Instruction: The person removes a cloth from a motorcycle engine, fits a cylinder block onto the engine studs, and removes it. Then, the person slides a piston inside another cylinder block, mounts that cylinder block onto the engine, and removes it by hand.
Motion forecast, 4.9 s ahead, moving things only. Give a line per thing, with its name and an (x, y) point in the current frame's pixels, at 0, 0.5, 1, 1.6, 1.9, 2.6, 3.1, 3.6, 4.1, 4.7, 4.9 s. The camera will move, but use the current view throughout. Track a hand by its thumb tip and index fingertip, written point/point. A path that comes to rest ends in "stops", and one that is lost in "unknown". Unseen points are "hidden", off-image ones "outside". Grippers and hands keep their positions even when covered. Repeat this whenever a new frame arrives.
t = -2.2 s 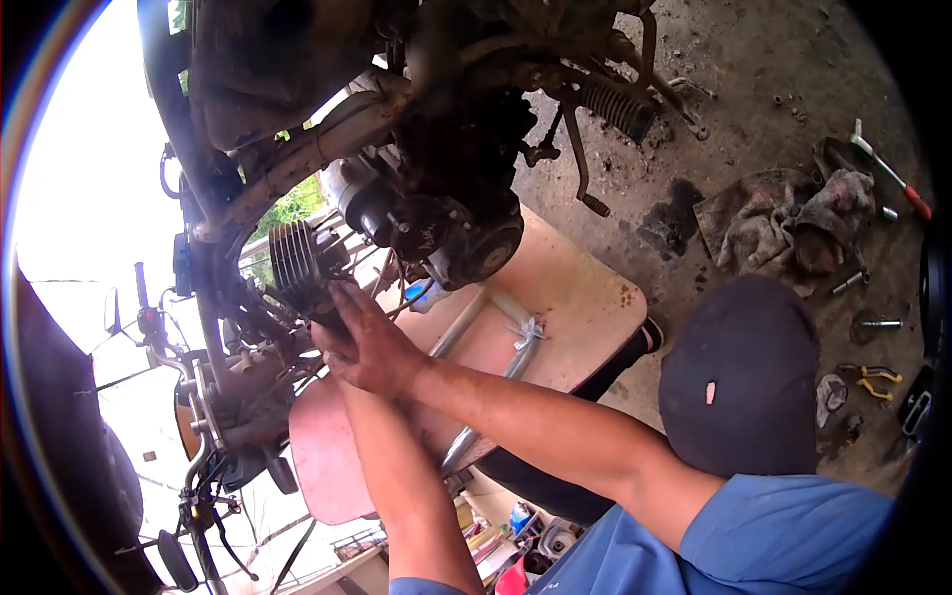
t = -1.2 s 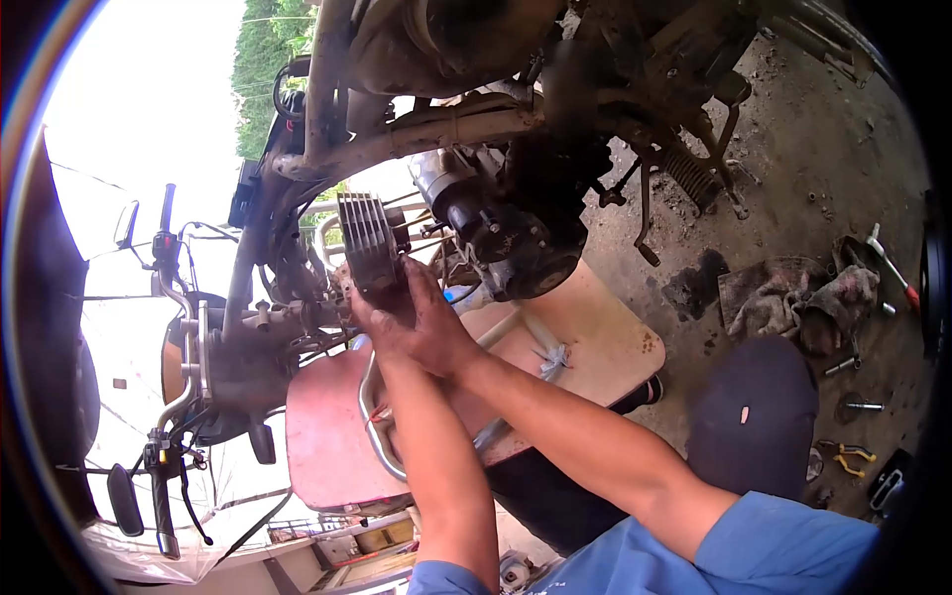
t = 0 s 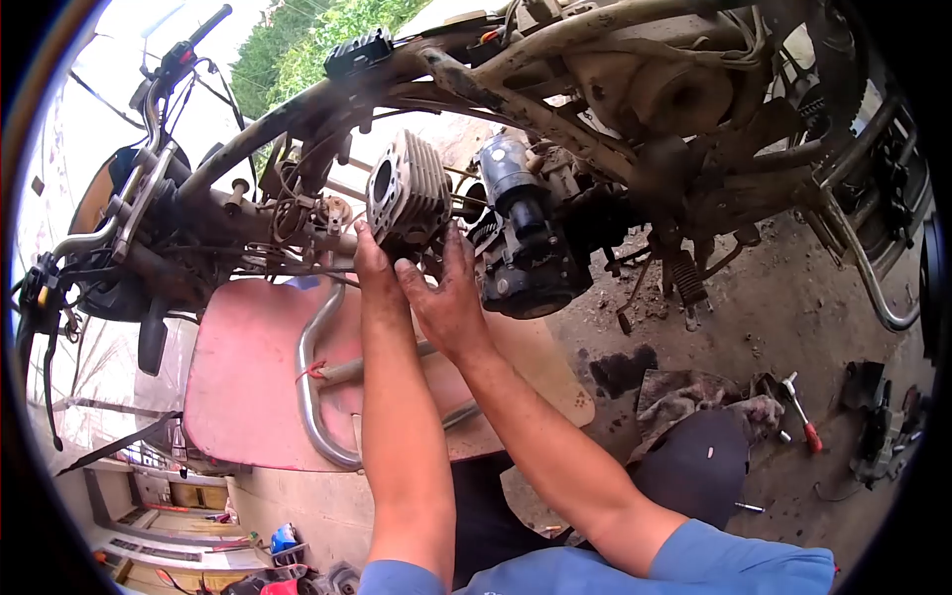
finned metal cylinder block: (409, 192) (424, 190) (431, 194) (430, 195) (414, 191) (446, 201) (456, 210) (448, 201) stops
left hand: (360, 217)/(400, 199) (250, 157)/(277, 166) (428, 172)/(430, 176) (437, 158)/(449, 189) (419, 161)/(424, 174) (454, 165)/(459, 189) (456, 178)/(402, 191) (464, 319)/(463, 319) (570, 476)/(576, 467) (564, 478)/(573, 465) (557, 476)/(566, 461)
right hand: (399, 265)/(448, 225) (389, 273)/(444, 223) (404, 271)/(444, 232) (451, 246)/(464, 225) (432, 243)/(466, 211) (440, 289)/(468, 243) (436, 332)/(439, 311) (506, 261)/(515, 246) (437, 241)/(421, 219) (442, 236)/(424, 223) (444, 236)/(429, 223)

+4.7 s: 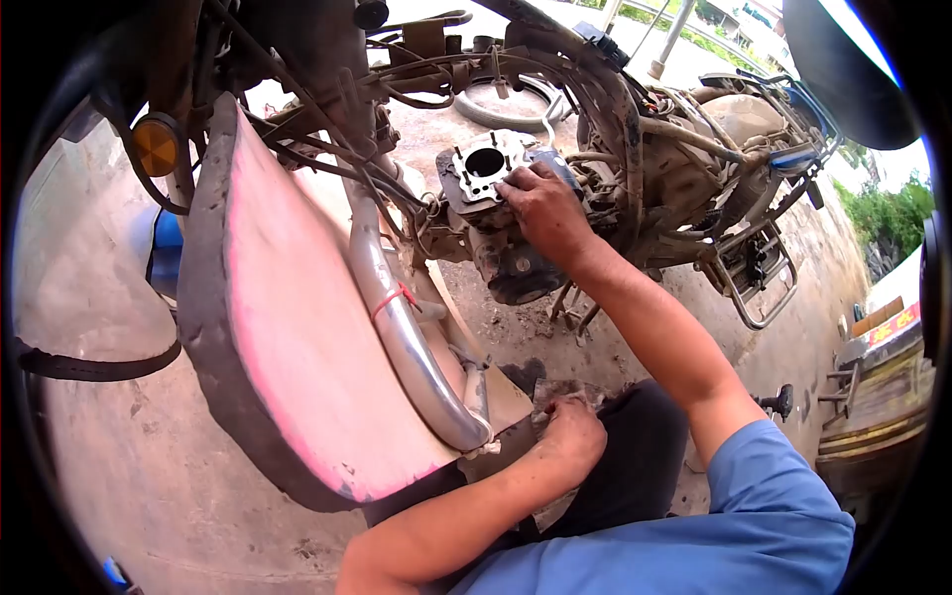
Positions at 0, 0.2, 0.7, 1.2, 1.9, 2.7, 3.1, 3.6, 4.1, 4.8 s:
left hand: (580, 436)/(576, 426) (581, 432)/(576, 421) (583, 394)/(581, 386) (462, 222)/(453, 219) (459, 211)/(456, 209) (471, 211)/(463, 206) (489, 199)/(472, 188) (488, 201)/(469, 188) (494, 201)/(473, 189) (479, 202)/(467, 191)
right hand: (516, 201)/(499, 182) (519, 201)/(501, 185) (521, 202)/(503, 187) (512, 137)/(516, 128) (501, 131)/(503, 134) (497, 128)/(501, 131) (501, 132)/(504, 137) (503, 131)/(508, 136) stops

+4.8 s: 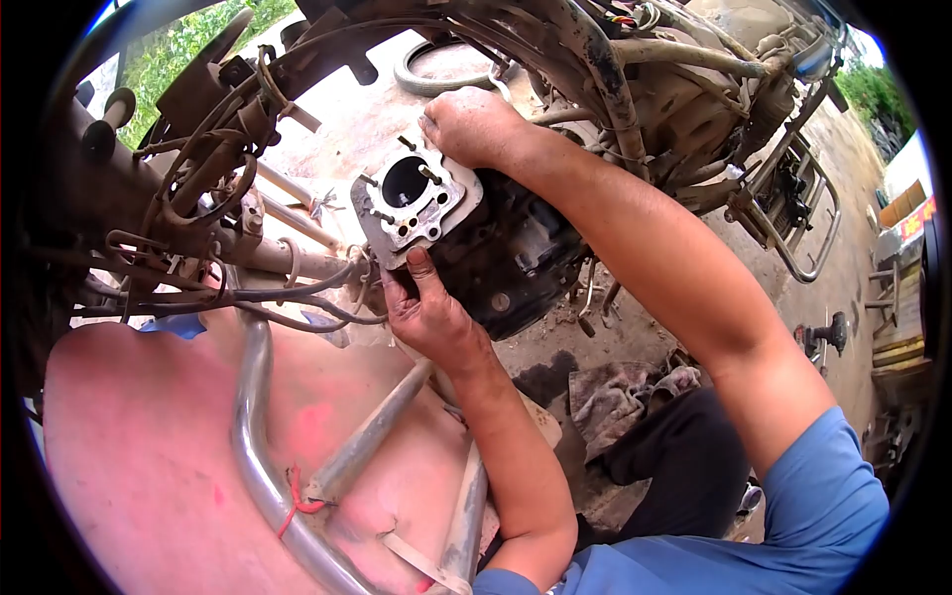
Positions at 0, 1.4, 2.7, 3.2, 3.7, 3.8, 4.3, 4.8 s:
right hand: (418, 127)/(440, 132) (421, 124)/(439, 130) (426, 126)/(439, 130) (424, 124)/(439, 129) (374, 192)/(397, 189) (369, 194)/(395, 191) (380, 171)/(399, 169) (441, 146)/(443, 122)

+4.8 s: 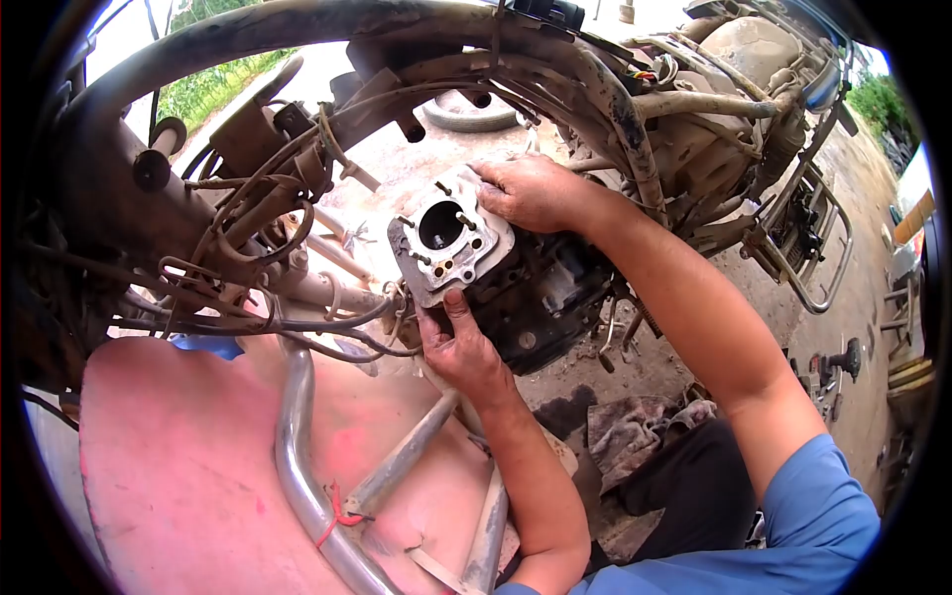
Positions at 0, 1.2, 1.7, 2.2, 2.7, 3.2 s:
finned metal cylinder block: (451, 238) (450, 239) (449, 240) (426, 222) (431, 221) (629, 423)
left hand: (449, 289)/(432, 274) (475, 281)/(435, 271) (476, 279)/(441, 271) (435, 261)/(409, 257) (435, 279)/(363, 270) (613, 533)/(526, 439)
right hand: (475, 192)/(476, 168) (457, 175)/(466, 179) (457, 168)/(464, 174) (453, 162)/(439, 160) (481, 135)/(420, 138) (772, 465)/(717, 237)

